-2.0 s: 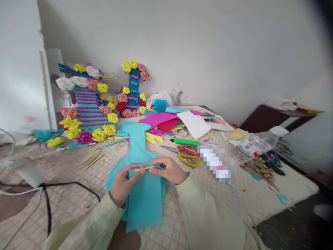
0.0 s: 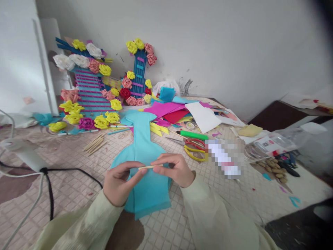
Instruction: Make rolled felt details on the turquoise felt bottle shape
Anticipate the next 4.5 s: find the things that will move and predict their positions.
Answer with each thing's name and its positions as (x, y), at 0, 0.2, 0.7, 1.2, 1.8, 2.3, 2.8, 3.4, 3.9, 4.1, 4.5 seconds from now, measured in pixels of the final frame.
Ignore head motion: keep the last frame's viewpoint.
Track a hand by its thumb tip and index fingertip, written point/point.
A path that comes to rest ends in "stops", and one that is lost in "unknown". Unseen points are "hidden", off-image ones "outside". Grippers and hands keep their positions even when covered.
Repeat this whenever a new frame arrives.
left hand: (145, 170)/(144, 168) (146, 171)/(146, 167) (146, 173)/(147, 171) (145, 173)/(144, 171) (147, 176)/(149, 173) (145, 174)/(148, 174) (146, 176)/(149, 174) (145, 175)/(143, 175) (144, 175)/(144, 175) (145, 175)/(147, 171) (142, 170)/(142, 167)
right hand: (153, 171)/(151, 166) (154, 171)/(150, 167) (153, 176)/(149, 168) (153, 174)/(149, 169) (153, 176)/(150, 169) (154, 174)/(150, 170) (152, 181)/(148, 172) (153, 178)/(149, 171) (153, 178)/(149, 171) (153, 177)/(149, 170) (153, 170)/(150, 166)

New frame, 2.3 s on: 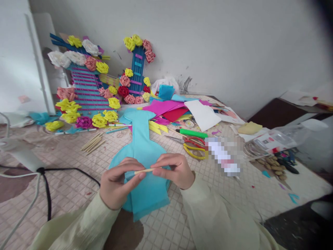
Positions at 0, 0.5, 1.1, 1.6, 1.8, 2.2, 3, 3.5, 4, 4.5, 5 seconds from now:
left hand: (144, 173)/(147, 173) (145, 175)/(148, 173) (144, 174)/(142, 174) (143, 174)/(142, 174) (144, 174)/(145, 170) (141, 169)/(141, 166) (142, 168)/(141, 164) (144, 169)/(142, 165) (143, 167)/(142, 165) (144, 167)/(143, 166) (146, 169)/(145, 167)
right hand: (153, 173)/(149, 169) (151, 180)/(147, 171) (152, 177)/(148, 170) (152, 177)/(148, 170) (152, 176)/(148, 169) (152, 169)/(148, 165) stops

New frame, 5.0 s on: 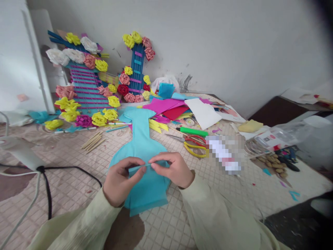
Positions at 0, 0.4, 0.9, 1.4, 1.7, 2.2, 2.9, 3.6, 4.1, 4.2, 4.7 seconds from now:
right hand: (152, 166)/(148, 164) (153, 163)/(150, 161) (153, 162)/(150, 161) (151, 165)/(148, 163) (151, 165)/(148, 163) (152, 165)/(148, 162) (155, 157)/(149, 160) (152, 164)/(149, 160) (152, 161)/(150, 159) stops

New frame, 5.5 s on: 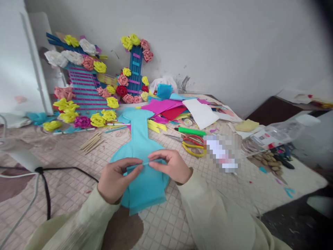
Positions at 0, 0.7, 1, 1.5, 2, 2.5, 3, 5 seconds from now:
turquoise sheet strip: (146, 185) (148, 188) (147, 188) (147, 188) (146, 189) (145, 179) (153, 187) (133, 146)
left hand: (141, 166)/(142, 162) (141, 167)/(143, 164) (143, 169)/(145, 167) (141, 168)/(142, 166) (138, 164)/(140, 162) (145, 169)/(145, 164) (141, 166)/(143, 172) (129, 146)/(126, 148)
right hand: (150, 165)/(148, 158) (149, 167)/(146, 162) (149, 169)/(145, 166) (149, 167)/(147, 161) (152, 161)/(149, 155) (151, 160)/(150, 159) (154, 170)/(152, 168) unknown

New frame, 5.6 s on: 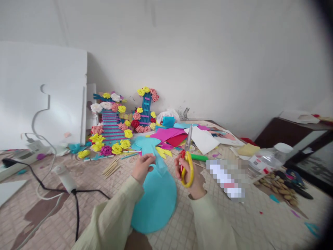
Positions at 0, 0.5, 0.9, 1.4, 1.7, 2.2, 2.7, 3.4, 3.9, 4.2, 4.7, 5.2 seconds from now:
turquoise sheet strip: (155, 160) (136, 144) (133, 141) (142, 146) (146, 148) stops
yellow-handled scissors: (187, 157) (158, 180) (157, 178) (158, 178) stops
left hand: (157, 157)/(155, 158) (135, 142)/(133, 142) (131, 140)/(128, 140) (141, 145)/(139, 145) (145, 146)/(143, 147) stops
right hand: (178, 158)/(178, 160) (149, 195)/(154, 188) (148, 197)/(153, 190) (150, 194)/(154, 188) (150, 192)/(155, 188) (150, 192)/(155, 188) (150, 191)/(156, 189) (152, 190)/(158, 190) (151, 187)/(157, 190) (151, 184)/(159, 190) stops

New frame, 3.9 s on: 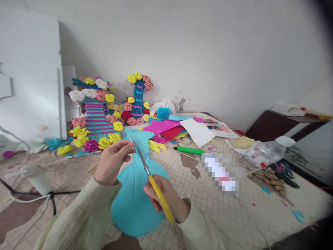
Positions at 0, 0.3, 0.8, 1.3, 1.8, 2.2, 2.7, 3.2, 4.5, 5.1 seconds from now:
right hand: (142, 188)/(150, 189) (142, 185)/(151, 190) (143, 183)/(151, 190) stops

